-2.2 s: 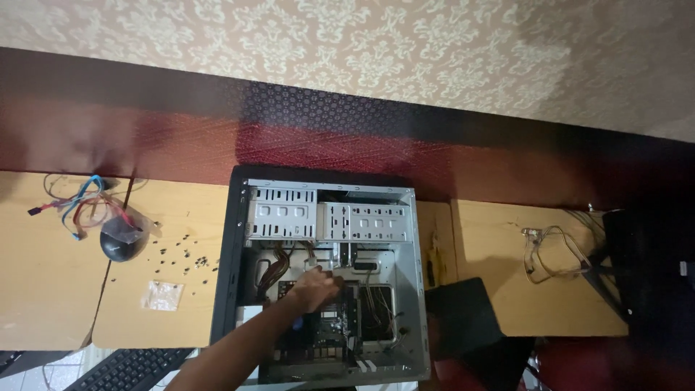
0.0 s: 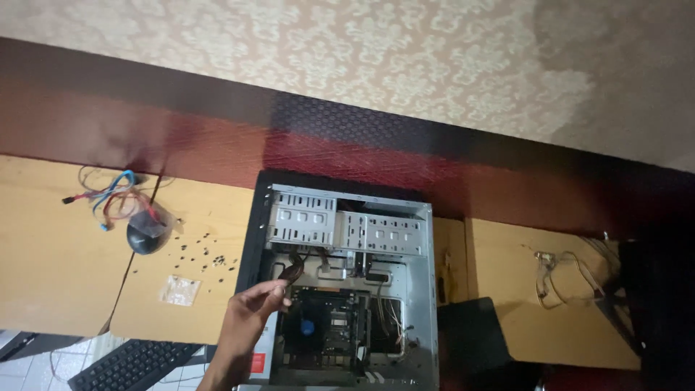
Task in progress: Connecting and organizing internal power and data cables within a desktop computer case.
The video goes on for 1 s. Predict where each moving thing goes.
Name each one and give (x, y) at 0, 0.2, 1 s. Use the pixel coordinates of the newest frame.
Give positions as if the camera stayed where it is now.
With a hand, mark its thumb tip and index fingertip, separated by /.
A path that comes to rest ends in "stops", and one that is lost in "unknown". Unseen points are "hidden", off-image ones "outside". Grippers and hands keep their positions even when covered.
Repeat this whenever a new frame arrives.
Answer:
left hand: (283, 288)/(288, 281) (262, 290)/(267, 282) (362, 343)/(362, 334)

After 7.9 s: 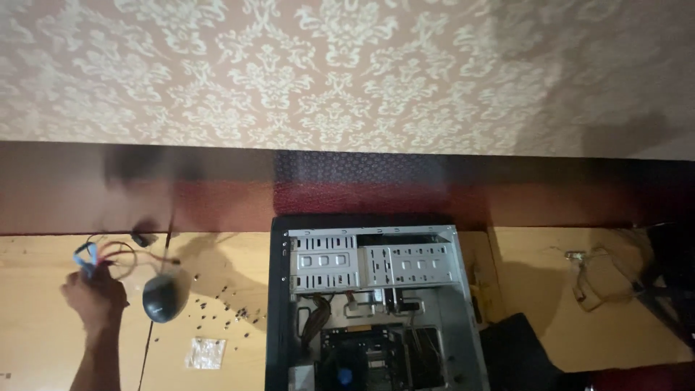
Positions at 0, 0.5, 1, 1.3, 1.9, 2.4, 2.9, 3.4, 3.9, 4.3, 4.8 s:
blue SATA data cable: (86, 258) (176, 311) (370, 366) (363, 371) (367, 383) (291, 387) outside (451, 366) (609, 351) (526, 340) (533, 331)
red SATA data cable: (117, 256) (247, 300) (400, 361) (411, 372) outside (513, 390) outside (416, 362) (552, 370) (531, 344) (533, 356)
left hand: (104, 280)/(108, 270) (219, 312)/(216, 284) (376, 368)/(375, 366) (376, 373)/(376, 364) (364, 378)/outside (334, 368)/(327, 384) outside outside/(414, 358) outside/(418, 363) (368, 328)/(345, 305) (351, 322)/(318, 294)

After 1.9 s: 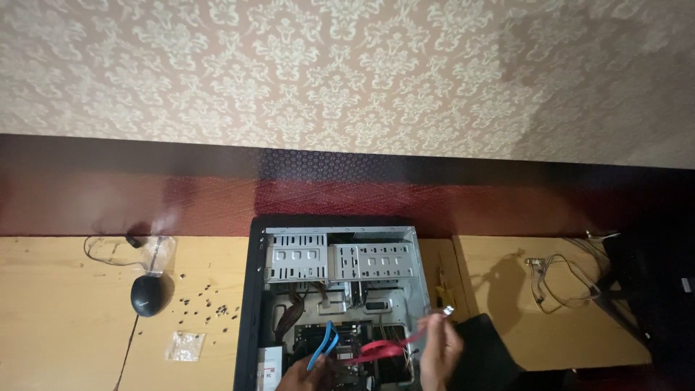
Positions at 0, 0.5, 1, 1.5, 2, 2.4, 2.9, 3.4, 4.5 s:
blue SATA data cable: (324, 344) (250, 323) (384, 343) (394, 327) (515, 303) (480, 327) (471, 304) stops
red SATA data cable: (381, 349) (443, 344) (385, 372) (368, 329) (478, 328) (486, 333) (475, 330) stops
multicolored power supply cable bundle: (291, 314) (291, 314) (291, 314) (291, 314) (291, 314) (294, 309) (299, 304) (313, 302) (329, 317)
left hand: (325, 349)/(338, 364) (292, 322)/(285, 335) (401, 384)/(397, 366) (372, 372)/(374, 337) (363, 349)/(367, 326) (335, 312)/(317, 294) (322, 310)/(293, 284) (308, 327)/(316, 308) (304, 366)/(329, 337)
right hand: (440, 315)/(420, 324) (512, 330)/(487, 331) (405, 320)/(393, 322) (367, 332)/(366, 326) (525, 291)/(502, 305) (487, 296)/(484, 314) (502, 303)/(511, 298) (346, 330)/(341, 320) (334, 327)/(334, 339)

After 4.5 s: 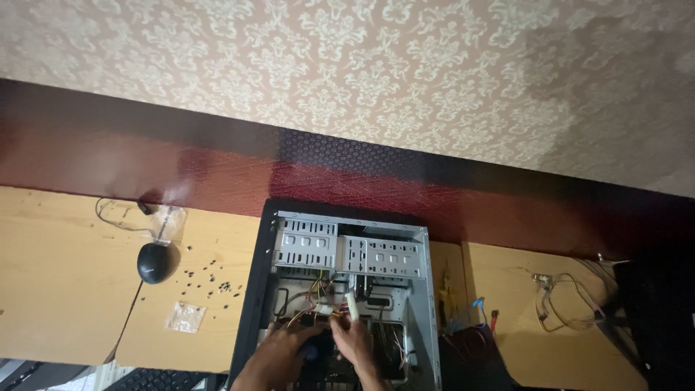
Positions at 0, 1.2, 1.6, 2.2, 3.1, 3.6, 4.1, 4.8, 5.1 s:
multicolored power supply cable bundle: (329, 307) (309, 324) (307, 322) (340, 307) (330, 313) (318, 328) (322, 326) (328, 328) (332, 330)
left hand: (302, 353)/(329, 328) (320, 347)/(317, 339) (320, 337)/(317, 325) (322, 298)/(323, 329) (319, 314)/(328, 304) (328, 332)/(326, 311) (338, 322)/(338, 305) (340, 374)/(354, 324) (351, 346)/(351, 340)
right hand: (333, 318)/(331, 330) (360, 324)/(354, 342) (354, 332)/(351, 338) (409, 322)/(401, 320) (370, 337)/(369, 351) (349, 344)/(352, 348) (347, 346)/(349, 351) (350, 348)/(358, 356) (358, 350)/(359, 356)

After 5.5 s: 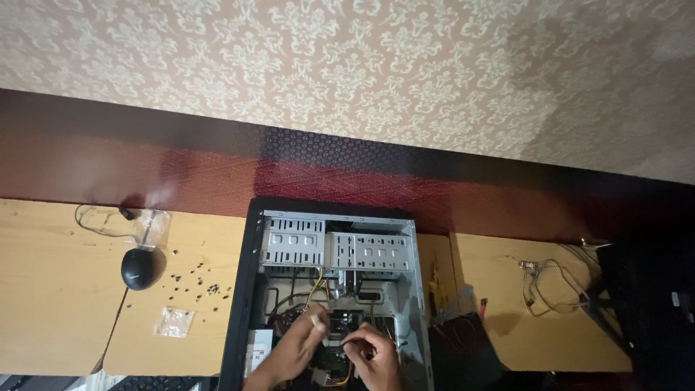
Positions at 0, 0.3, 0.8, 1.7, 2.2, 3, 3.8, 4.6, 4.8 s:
multicolored power supply cable bundle: (317, 321) (312, 320) (318, 329) (339, 318) (329, 317) (339, 316) (340, 320) (336, 321) (330, 321)
left hand: (322, 322)/(324, 339) (316, 308)/(318, 331) (346, 347)/(341, 342) (355, 367)/(364, 361) (326, 342)/(331, 315) (304, 321)/(299, 322) (308, 313)/(314, 303) (326, 306)/(326, 334) (325, 327)/(342, 334)
right hand: (343, 340)/(342, 344) (345, 338)/(337, 338) (342, 347)/(336, 337) (363, 334)/(357, 331) (371, 324)/(359, 325) (442, 316)/(424, 313) (424, 319)/(403, 333) (373, 350)/(366, 352) (359, 343)/(361, 345)

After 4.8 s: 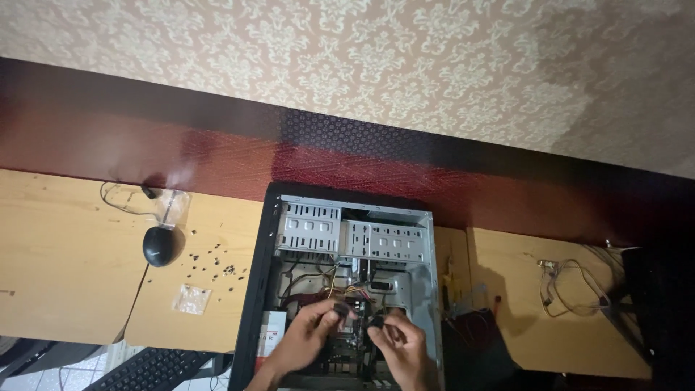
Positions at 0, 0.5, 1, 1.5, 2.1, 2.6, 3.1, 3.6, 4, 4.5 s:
multicolored power supply cable bundle: (343, 307) (345, 312) (344, 311) (340, 311) (342, 314) (341, 313) (330, 320) (310, 309) (305, 297) (311, 295)
left hand: (339, 313)/(355, 321) (338, 314)/(356, 320) (340, 319)/(356, 325) (329, 329)/(351, 317) (332, 329)/(353, 321) (336, 336)/(351, 321) (307, 320)/(302, 320) (287, 318)/(281, 321) (277, 315)/(271, 314) (279, 315)/(269, 322)
right hand: (371, 331)/(373, 333) (362, 328)/(360, 320) (362, 329)/(360, 324) (353, 334)/(351, 323) (351, 336)/(353, 333) (358, 330)/(348, 328) (343, 322)/(336, 335) (296, 279)/(292, 292) (288, 284)/(285, 291) (284, 277)/(282, 288)

